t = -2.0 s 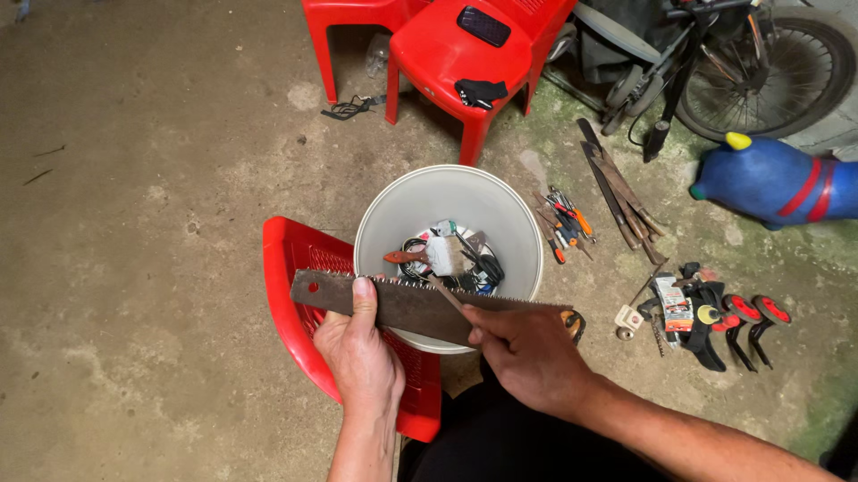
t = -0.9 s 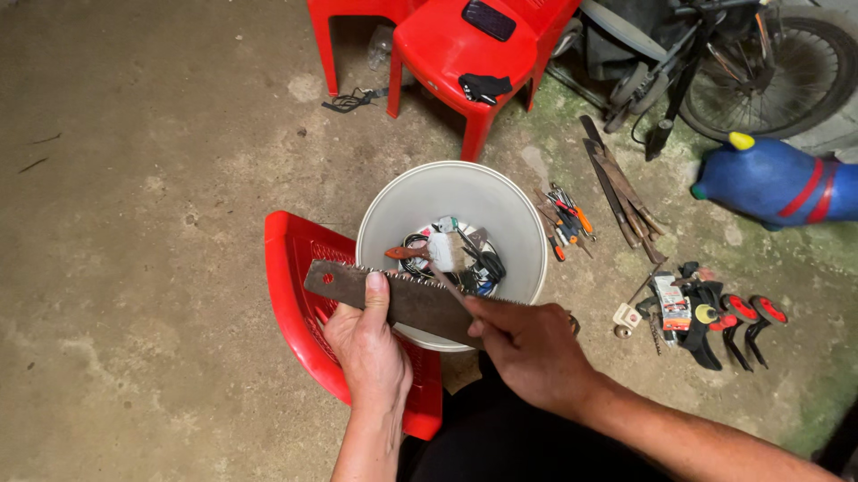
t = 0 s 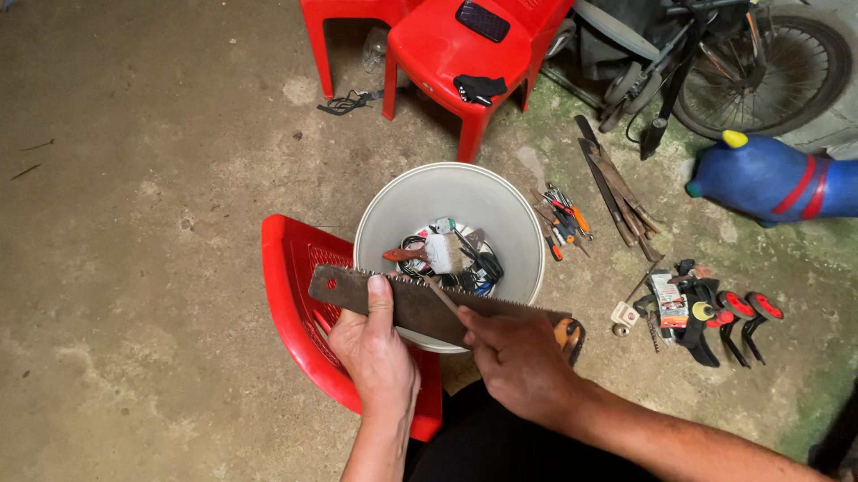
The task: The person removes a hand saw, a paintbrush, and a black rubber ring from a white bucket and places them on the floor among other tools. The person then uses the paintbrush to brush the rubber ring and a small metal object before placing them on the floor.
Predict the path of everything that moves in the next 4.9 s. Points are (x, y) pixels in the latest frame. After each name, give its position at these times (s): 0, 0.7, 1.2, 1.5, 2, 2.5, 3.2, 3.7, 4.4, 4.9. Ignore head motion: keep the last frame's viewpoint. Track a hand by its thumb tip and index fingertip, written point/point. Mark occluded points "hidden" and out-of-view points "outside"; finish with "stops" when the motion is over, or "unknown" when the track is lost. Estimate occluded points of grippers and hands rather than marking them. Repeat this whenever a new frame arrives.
small metal file: (448, 300) (459, 300) (450, 302) (429, 285) (467, 294) (463, 307) (461, 308) (435, 280) (456, 303) (453, 308)
right hand: (475, 333)/(457, 305) (488, 336)/(473, 309) (479, 335)/(463, 311) (453, 312)/(437, 293) (502, 330)/(477, 294) (497, 341)/(472, 309) (494, 344)/(471, 316) (461, 309)/(440, 284) (487, 336)/(469, 308) (483, 340)/(459, 307)

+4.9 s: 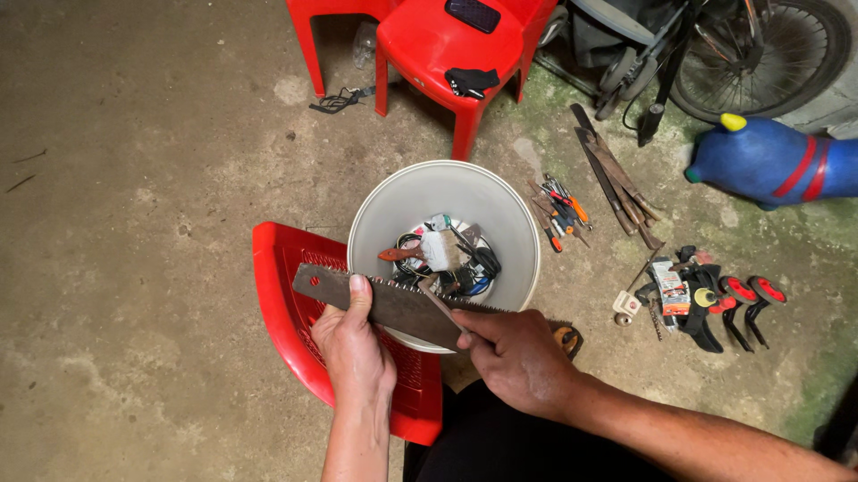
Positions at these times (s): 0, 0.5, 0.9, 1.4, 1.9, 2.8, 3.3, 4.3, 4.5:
small metal file: (444, 308) (434, 303) (436, 305) (422, 268) (442, 309) (408, 277) (439, 305) (406, 279) (428, 270)
right hand: (475, 339)/(450, 307) (468, 334)/(446, 307) (465, 341)/(445, 309) (446, 294)/(429, 273) (476, 341)/(453, 311) (433, 304)/(412, 285) (471, 337)/(449, 308) (427, 301)/(413, 288) (453, 298)/(436, 278)

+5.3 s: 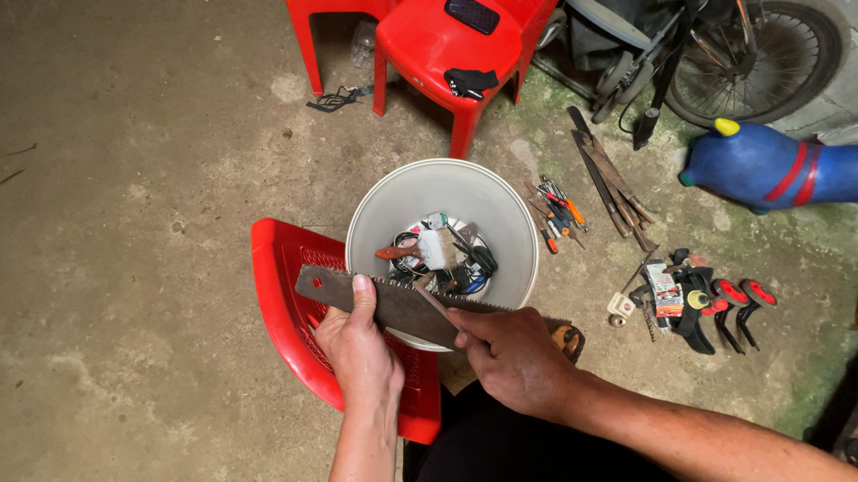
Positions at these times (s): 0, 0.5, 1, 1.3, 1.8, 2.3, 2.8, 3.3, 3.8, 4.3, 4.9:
hand saw with orange and black handle: (438, 317) (436, 316) (435, 315) (434, 316) (435, 316) (433, 319) (428, 321) (434, 321) (443, 328) (448, 331) (451, 335)
small metal file: (437, 304) (432, 304) (426, 266) (441, 299) (432, 305) (416, 293) (440, 259) (463, 286) (474, 281) (485, 282) (492, 283)
left hand: (360, 279)/(370, 271) (365, 281)/(375, 269) (371, 281)/(377, 266) (361, 276)/(374, 270) (359, 278)/(370, 270) (359, 278)/(370, 274) (348, 276)/(364, 277) (345, 276)/(372, 276) (336, 279)/(357, 286) (334, 278)/(352, 283) (331, 284)/(354, 290)
right hand: (466, 338)/(448, 309) (462, 338)/(441, 309) (452, 289)/(424, 263) (471, 330)/(453, 300) (462, 336)/(442, 308) (444, 326)/(431, 313) (456, 283)/(444, 258) (483, 309)/(473, 289) (491, 305)/(479, 285) (504, 307)/(494, 286) (507, 303)/(499, 287)

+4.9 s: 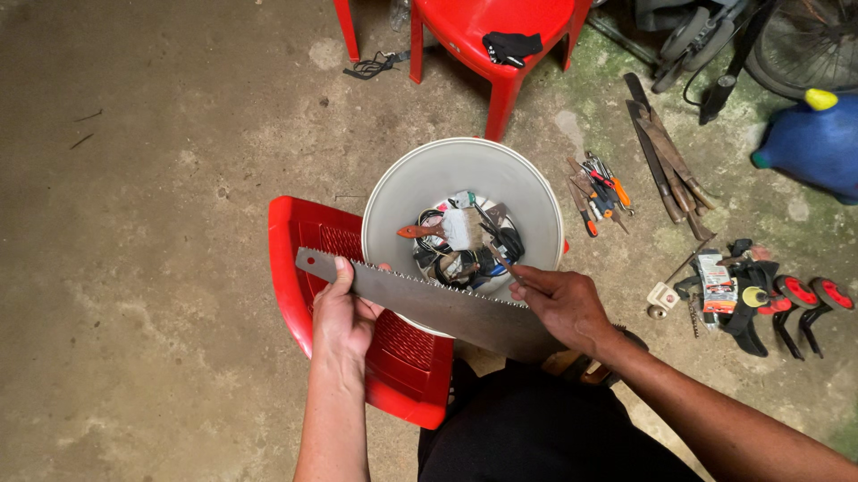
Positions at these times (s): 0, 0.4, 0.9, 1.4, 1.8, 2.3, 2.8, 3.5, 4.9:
hand saw with orange and black handle: (460, 316) (459, 315) (458, 316) (455, 314) (451, 313) (437, 312) (427, 317) (423, 324) (419, 341)
small metal file: (507, 265) (500, 266) (496, 266) (491, 266) (488, 265) (486, 270) (484, 287) (478, 299) (409, 309)
left hand: (340, 259)/(364, 266) (342, 258)/(360, 265) (342, 258)/(362, 264) (339, 259)/(359, 264) (335, 258)/(355, 263) (325, 258)/(354, 259) (311, 266)/(347, 260) (308, 271)/(350, 262) (309, 324)/(346, 307)
right hand: (521, 287)/(514, 269) (516, 290)/(510, 273) (512, 291)/(507, 273) (505, 292)/(502, 274) (504, 287)/(499, 270) (507, 295)/(497, 274) (507, 309)/(494, 291) (504, 320)/(490, 303) (427, 318)/(412, 306)

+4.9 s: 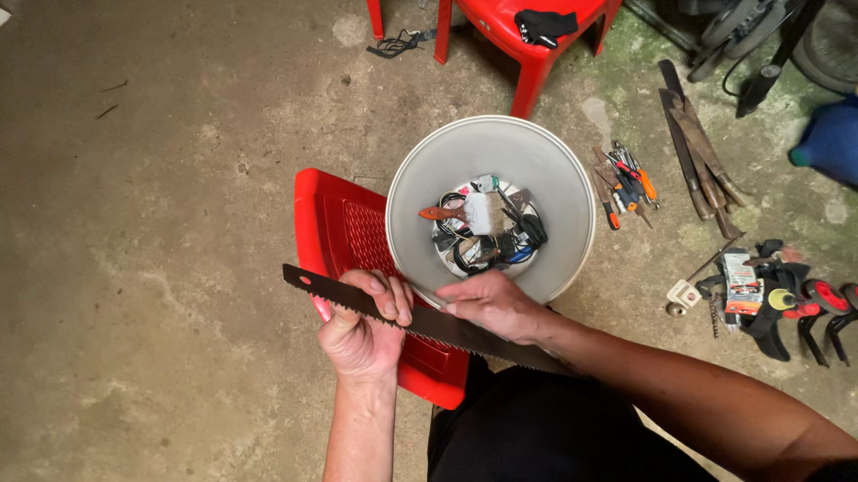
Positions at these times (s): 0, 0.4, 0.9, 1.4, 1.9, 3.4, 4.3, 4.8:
hand saw with orange and black handle: (449, 331) (448, 325) (491, 312) (499, 306) (499, 309) (489, 328) (510, 343) (495, 338)
small metal file: (432, 297) (461, 284) (507, 224) (508, 210) (504, 217) hidden (547, 271) (643, 287)
left hand: (338, 307)/(375, 292) (313, 302)/(369, 290) (318, 290)/(380, 281) (311, 297)/(384, 278) (322, 296)/(383, 280) (341, 232)/(392, 250) (343, 249)/(396, 259) (320, 257)/(368, 260)
right hand: (450, 308)/(435, 294) (478, 294)/(465, 283) (520, 250)/(516, 223) (520, 240)/(518, 216) (517, 247)/(514, 224) (491, 317)/(466, 311) (577, 296)/(556, 286) (677, 322)/(660, 317)

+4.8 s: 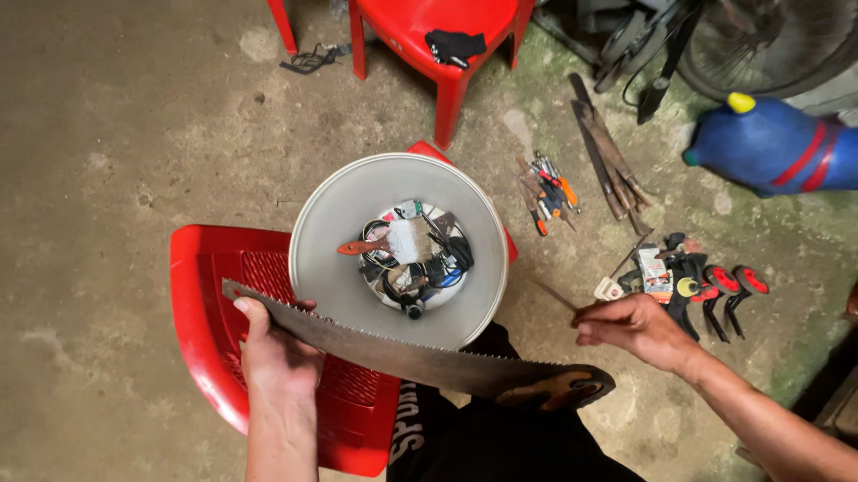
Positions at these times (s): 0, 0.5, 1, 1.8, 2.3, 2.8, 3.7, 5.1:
hand saw with orange and black handle: (426, 364) (423, 382) (446, 275) (569, 220) (593, 211) (584, 191) (646, 215) (590, 168)
left hand: (236, 304)/(291, 299) (248, 298)/(298, 293) (226, 239)/(290, 227) (470, 169)/(472, 188) (573, 221)/(563, 214) (581, 217)/(582, 213) (544, 224)/(548, 212) (510, 294)/(505, 290)
right hand: (590, 329)/(577, 325) (609, 467)/(593, 449) (636, 292)/(654, 302) (724, 327)/(699, 312) (717, 320)/(694, 320) (678, 285)/(658, 294) (706, 266)/(696, 273) (616, 210)/(616, 212)

